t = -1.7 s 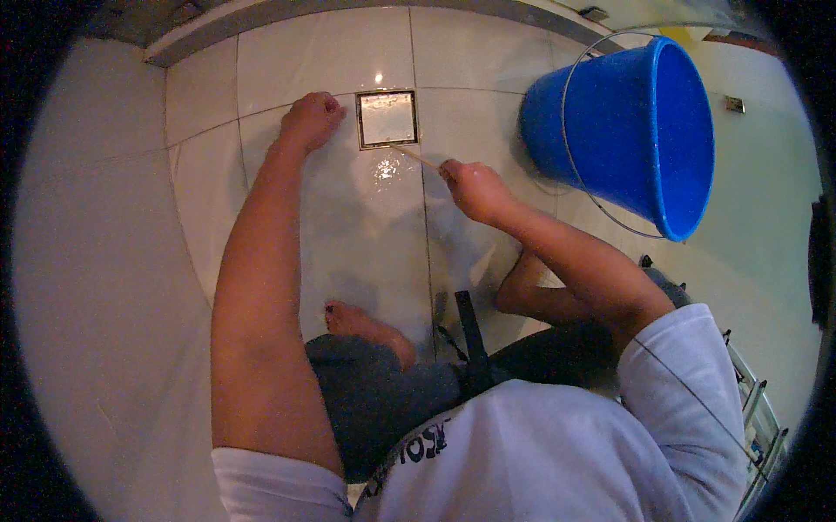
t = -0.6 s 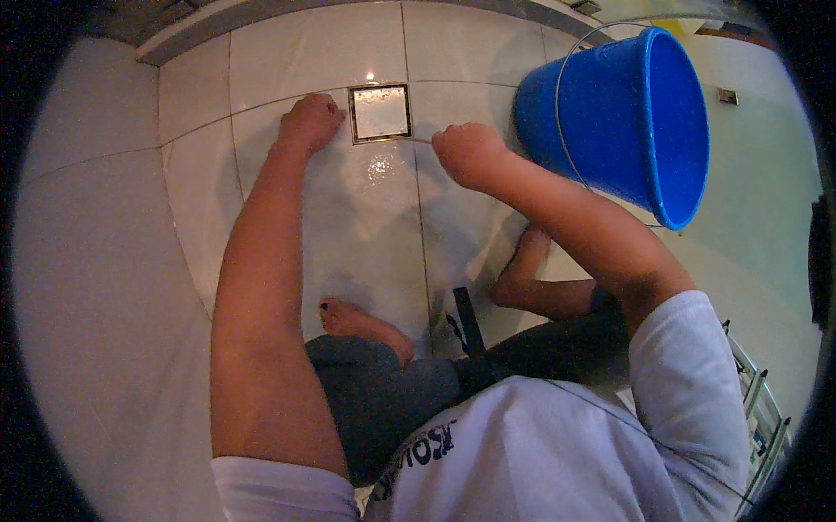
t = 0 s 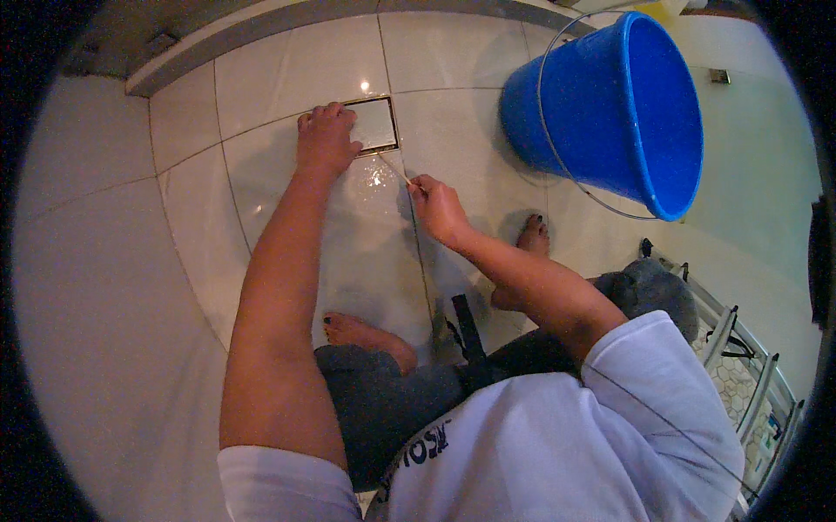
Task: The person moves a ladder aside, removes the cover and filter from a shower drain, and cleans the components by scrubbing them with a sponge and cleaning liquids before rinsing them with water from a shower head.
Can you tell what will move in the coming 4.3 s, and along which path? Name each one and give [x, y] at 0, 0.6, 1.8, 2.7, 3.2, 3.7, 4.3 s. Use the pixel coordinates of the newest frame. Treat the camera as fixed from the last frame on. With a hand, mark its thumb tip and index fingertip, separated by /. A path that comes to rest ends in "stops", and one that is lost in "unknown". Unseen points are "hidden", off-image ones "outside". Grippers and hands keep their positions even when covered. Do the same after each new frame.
square metal drain cover: [370, 124] [358, 91] [294, 109] stops
thin wooden stick: [398, 172] [420, 122] hidden hidden hidden hidden hidden
left hand: [353, 145]/[350, 122] [346, 96]/[344, 85] [214, 176]/[149, 156] unknown
right hand: [413, 186]/[414, 184] [439, 147]/[440, 143] [363, 144]/[360, 117] unknown

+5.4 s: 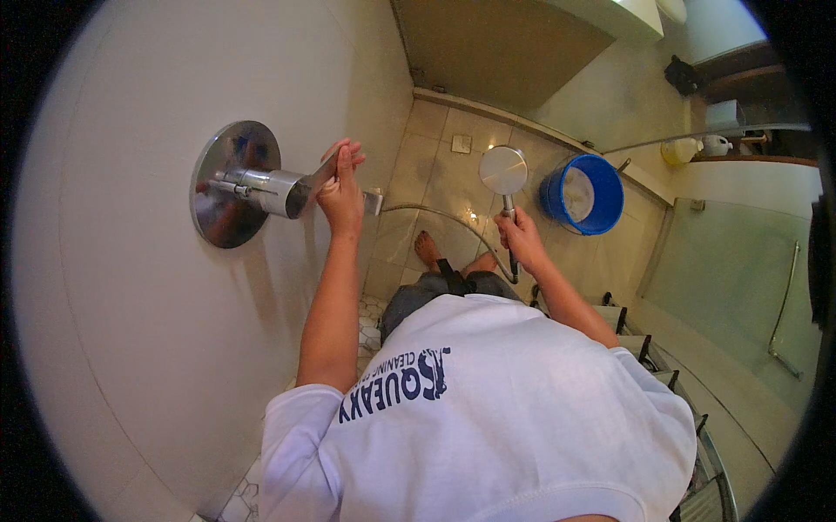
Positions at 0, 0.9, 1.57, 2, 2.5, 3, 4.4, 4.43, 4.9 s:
chrome handheld shower head: [503, 171] [507, 175] [511, 182] [513, 187] [515, 193] [534, 200] [549, 189] [549, 190] [537, 189]
left hand: [345, 148]/[349, 142] [346, 202]/[339, 195] [349, 150]/[354, 148] [331, 214]/[325, 212] [344, 189]/[359, 193] [346, 203]/[357, 212] [320, 211]/[333, 224] stops
right hand: [498, 218]/[501, 221] [497, 222]/[500, 225] [505, 228]/[507, 232] [502, 230]/[504, 235] [503, 235]/[506, 241] [517, 238]/[521, 244] [530, 222]/[539, 236] [530, 222]/[538, 236] [518, 223]/[527, 237]

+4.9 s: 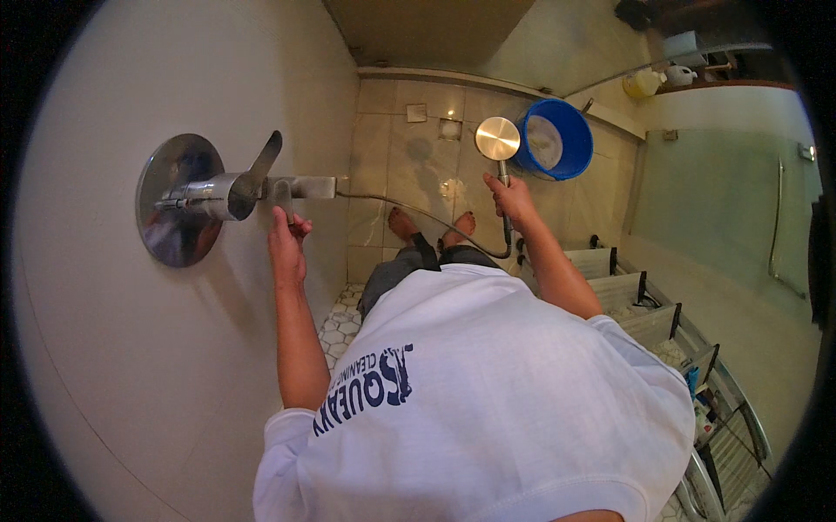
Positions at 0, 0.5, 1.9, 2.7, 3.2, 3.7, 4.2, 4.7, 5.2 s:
chrome handheld shower head: [498, 138] [493, 138] [495, 144] [496, 110] [498, 103] [502, 115] [488, 120] [424, 128] [429, 124]
large chrome mixer lever: [257, 172] [257, 172] [258, 187] stops
left hand: [273, 210]/[296, 220] [276, 207]/[304, 220] [281, 167]/[285, 157] [281, 172]/[283, 161] [282, 184]/[272, 170] [288, 188]/[275, 171] [364, 176]/[369, 169] [447, 149]/[445, 156] [445, 144]/[445, 153]
right hand: [485, 177]/[497, 189] [482, 177]/[494, 188] [485, 186]/[493, 200] [481, 145]/[490, 158] [481, 136]/[488, 147] [481, 149]/[489, 159] [467, 151]/[466, 161] [431, 161]/[426, 162] [469, 190]/[469, 194]

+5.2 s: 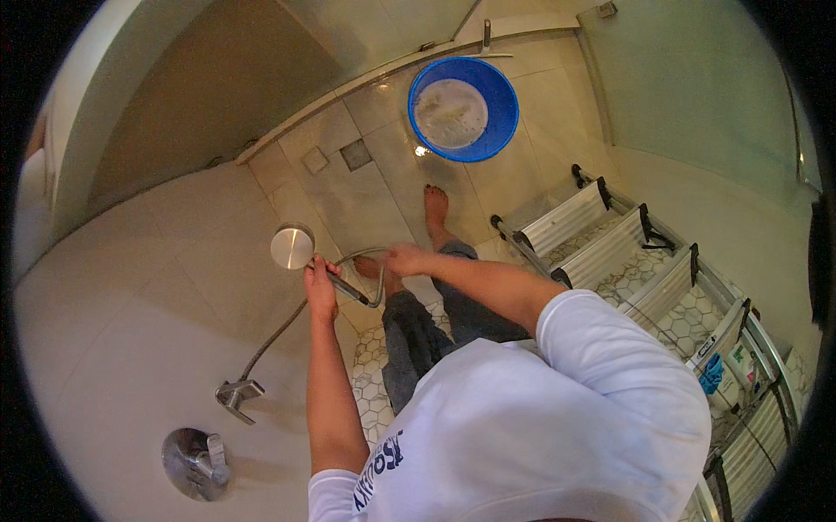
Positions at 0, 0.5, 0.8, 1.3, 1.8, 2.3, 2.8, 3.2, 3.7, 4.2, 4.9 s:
chrome handheld shower head: [293, 247] [310, 216] [300, 199] [305, 195] [301, 202] [313, 194] [303, 196] [295, 203] [303, 199] [304, 200] [297, 204]
left hand: [320, 254]/[327, 261] [326, 233]/[329, 241] [313, 217]/[315, 224] [313, 211]/[316, 212] [311, 214]/[304, 212] [322, 208]/[320, 207] [313, 208]/[310, 209] [305, 215]/[304, 217] stops
right hand: [381, 266]/[387, 263] [453, 155]/[456, 158] [470, 142]/[475, 140] [464, 137]/[468, 130] [473, 124]/[478, 119] [467, 124]/[475, 121] [461, 129]/[471, 127] [430, 112]/[444, 114] [464, 113]/[464, 107] [435, 121]/[432, 115] [425, 128]/[426, 123]

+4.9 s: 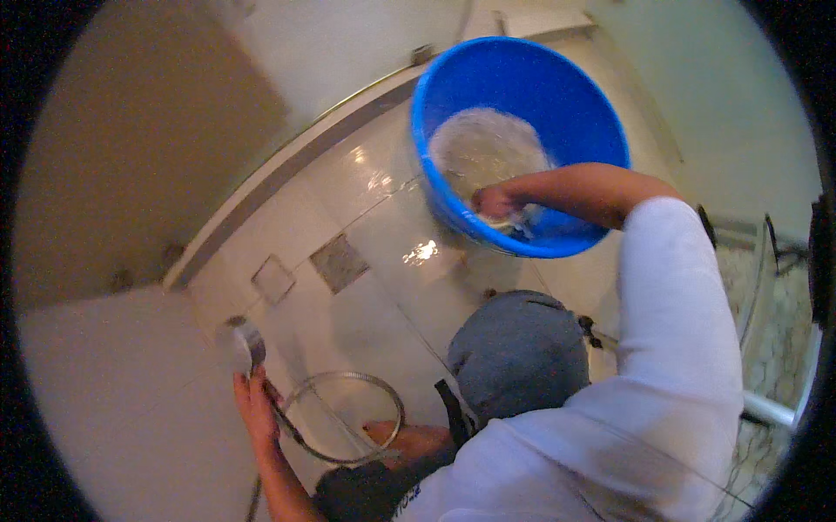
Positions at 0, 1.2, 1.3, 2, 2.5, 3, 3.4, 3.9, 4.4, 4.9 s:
chrome handheld shower head: [240, 346] [244, 353] [259, 325] [307, 331] [347, 264] [393, 231] [417, 228] [369, 231] [379, 303] [367, 301]
round metal drain filter: hidden [331, 211] [340, 237] hidden hidden hidden hidden hidden [411, 234] [411, 234]
soap bottle with green pump: hidden hidden hidden hidden hidden hidden outside [300, 379] [294, 365] [302, 359]
dark green scouring pad: hidden hidden hidden hidden hidden hidden outside [336, 395] [333, 379] [330, 368]
left hand: [262, 370]/[259, 370] [268, 398]/[250, 389] [281, 379]/[248, 365] outside unknown
right hand: [458, 204]/[458, 197] [329, 230]/[316, 218] [332, 272]/[303, 267] [309, 368]/[336, 381] [353, 284]/[384, 295] [397, 247]/[403, 260] [416, 234]/[426, 280] [370, 254]/[394, 265] [399, 341]/[400, 327] [395, 338]/[390, 323]

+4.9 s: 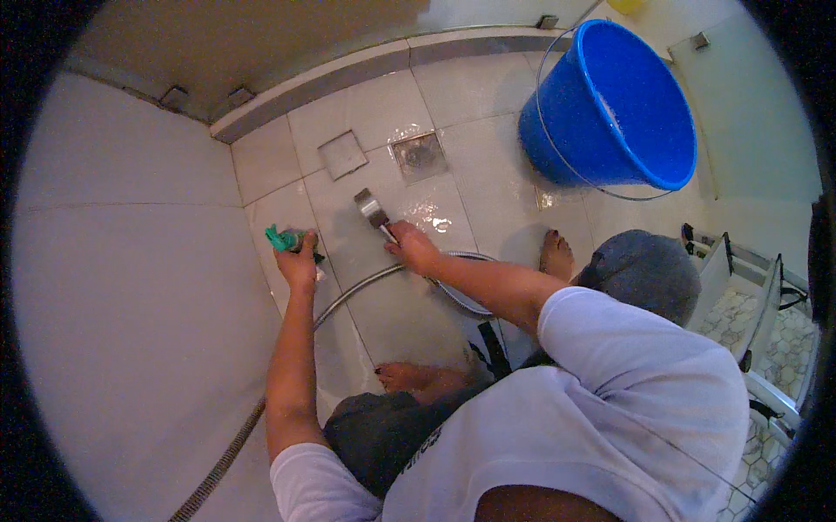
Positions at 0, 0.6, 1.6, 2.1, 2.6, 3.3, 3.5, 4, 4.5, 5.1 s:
square metal drain cover: [342, 155] [342, 155] [342, 155] [342, 155] [342, 155] [342, 155] [342, 155] [342, 155] [342, 155] [392, 144]
chrome handheld shower head: [371, 209] [334, 234] [353, 226] stops
dark green scouring pad: [315, 257] [313, 260] [307, 283] [314, 289] [315, 189] [427, 170] [426, 173] [420, 150] [455, 146] [441, 124]
left hand: [310, 233]/[290, 233] [305, 239]/[292, 244] [300, 284]/[286, 262] [305, 291]/[294, 267] [290, 177]/[271, 156] [417, 202]/[386, 187] unknown
right hand: [387, 247]/[388, 232] [362, 263]/[367, 252] unknown

